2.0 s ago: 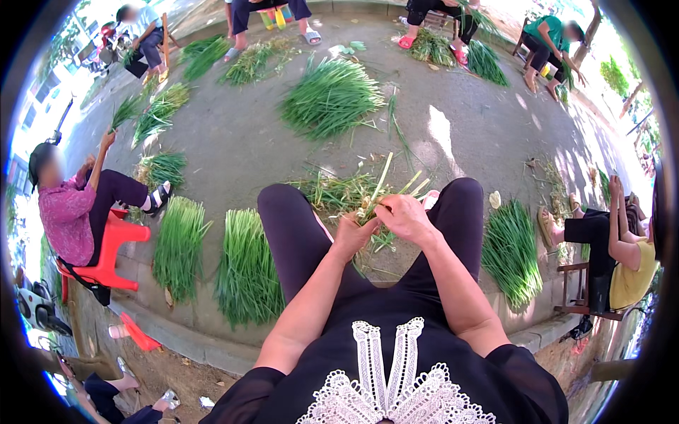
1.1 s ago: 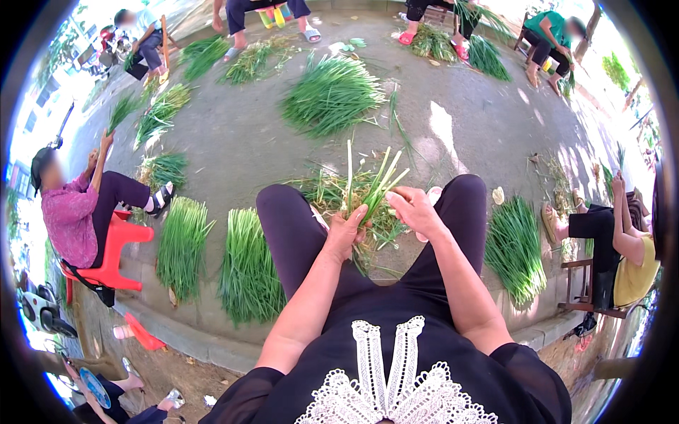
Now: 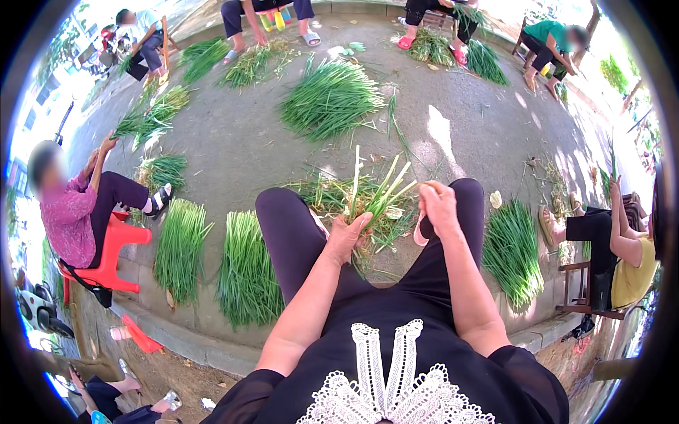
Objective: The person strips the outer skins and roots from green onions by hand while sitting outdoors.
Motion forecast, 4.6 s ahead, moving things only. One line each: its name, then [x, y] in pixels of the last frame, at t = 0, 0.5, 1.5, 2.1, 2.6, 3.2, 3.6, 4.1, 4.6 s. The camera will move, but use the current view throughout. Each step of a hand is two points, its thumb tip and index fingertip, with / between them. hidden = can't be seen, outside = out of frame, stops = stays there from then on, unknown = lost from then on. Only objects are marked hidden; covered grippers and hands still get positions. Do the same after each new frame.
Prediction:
right hand: [423, 188]/[416, 193] [391, 200]/[390, 206] [394, 200]/[396, 214] [401, 201]/[402, 207] [404, 203]/[403, 208] [404, 203]/[407, 215] [406, 199]/[404, 207] [416, 191]/[413, 180] [392, 199]/[402, 174]

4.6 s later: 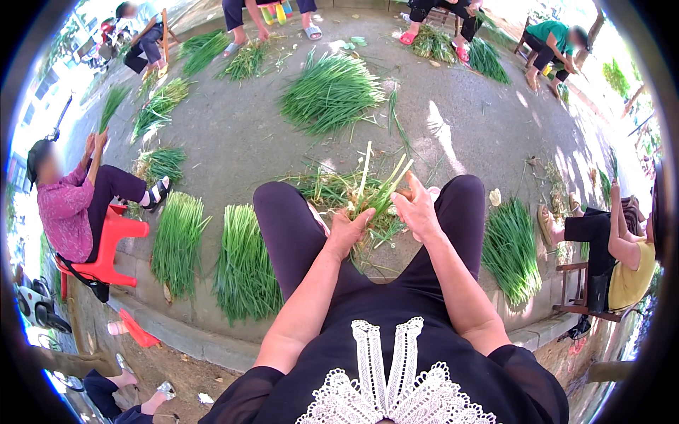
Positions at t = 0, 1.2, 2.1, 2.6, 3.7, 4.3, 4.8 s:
left hand: [372, 210]/[369, 212] [373, 209]/[372, 211] [373, 209]/[371, 211] [360, 203]/[357, 203] [370, 208]/[368, 214] [370, 209]/[367, 212] [369, 208]/[366, 209]
right hand: [394, 194]/[404, 169] [407, 198]/[409, 185] [432, 189]/[425, 168] [516, 169]/[514, 154] [404, 193]/[416, 165] [419, 185]/[422, 164] [456, 175]/[464, 158]

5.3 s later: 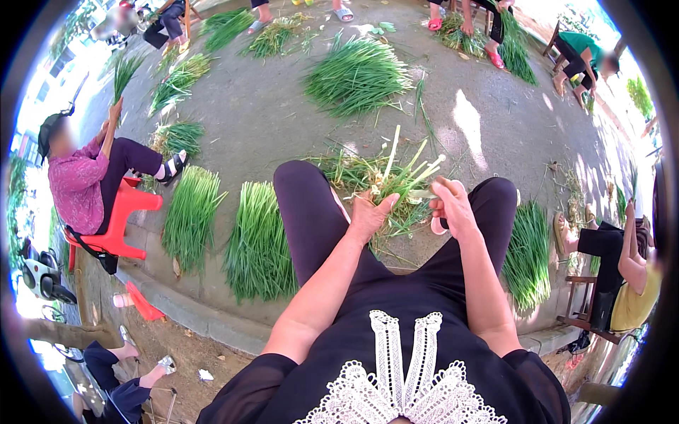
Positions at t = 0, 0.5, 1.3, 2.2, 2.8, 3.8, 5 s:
bunch of green onions: [394, 185] [417, 194] [404, 187] [406, 189] [406, 191] [404, 190] [381, 180]
left hand: [399, 196]/[395, 194] [418, 206]/[412, 206] [402, 202]/[398, 199] [403, 205]/[397, 200] [403, 207]/[396, 202] [401, 205]/[395, 199] [384, 187]/[382, 186]
right hand: [437, 186]/[434, 187] [450, 180]/[447, 187] [444, 181]/[438, 181] [458, 177]/[452, 170] [453, 174]/[451, 166] [451, 175]/[451, 165] [435, 207]/[426, 201]

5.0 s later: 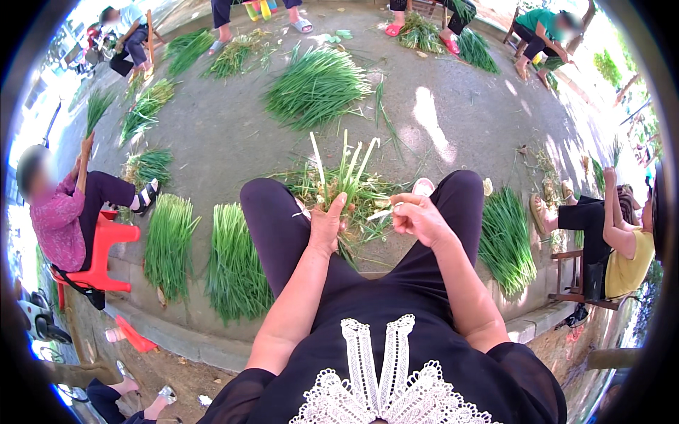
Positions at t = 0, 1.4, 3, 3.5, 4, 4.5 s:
bunch of green onions: [341, 189] [356, 192] [365, 201] stops
left hand: [344, 195]/[343, 194] [357, 204]/[356, 202] [364, 210]/[361, 208] stops
right hand: [397, 209]/[388, 204] [413, 161]/[409, 166] [400, 176]/[395, 184] [401, 176]/[399, 188] [392, 193]/[387, 198] [403, 175]/[400, 186]

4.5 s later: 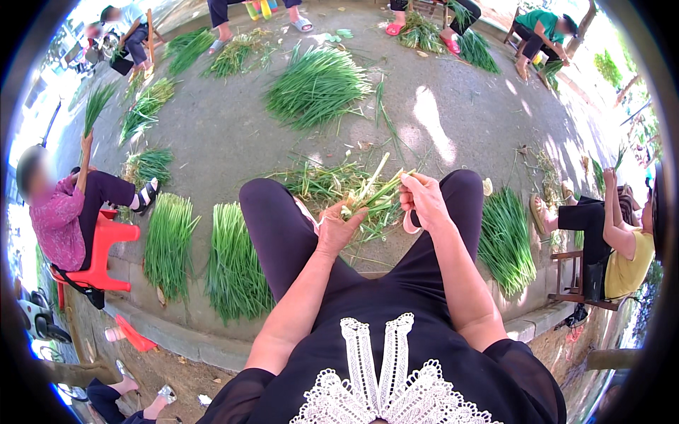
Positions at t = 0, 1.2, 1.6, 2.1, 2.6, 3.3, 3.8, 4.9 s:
bunch of green onions: [369, 197] [373, 199] [369, 197] [373, 200] [364, 198] [360, 197] [354, 196] [364, 199]
left hand: [364, 211]/[359, 205] [368, 215]/[359, 206] [364, 211]/[359, 203] [368, 215]/[360, 206] [362, 208]/[358, 204] [359, 206]/[356, 204] [351, 198]/[350, 200] [362, 210]/[359, 203]
right hand: [404, 175]/[401, 186] [406, 182]/[405, 188] [384, 219]/[385, 221] [397, 183]/[397, 197] [396, 186]/[391, 198] [381, 222]/[390, 228] [429, 189]/[431, 199] [413, 172]/[406, 166]

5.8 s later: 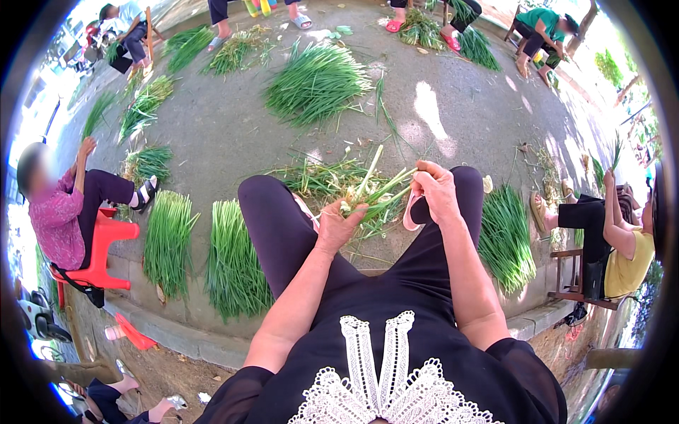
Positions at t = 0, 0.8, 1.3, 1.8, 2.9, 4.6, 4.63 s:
right hand: [416, 175]/[412, 164] [395, 200]/[390, 200] [407, 173]/[400, 178] [402, 177]/[401, 181] [399, 177]/[398, 192] [397, 181]/[400, 198] [396, 182]/[400, 199]

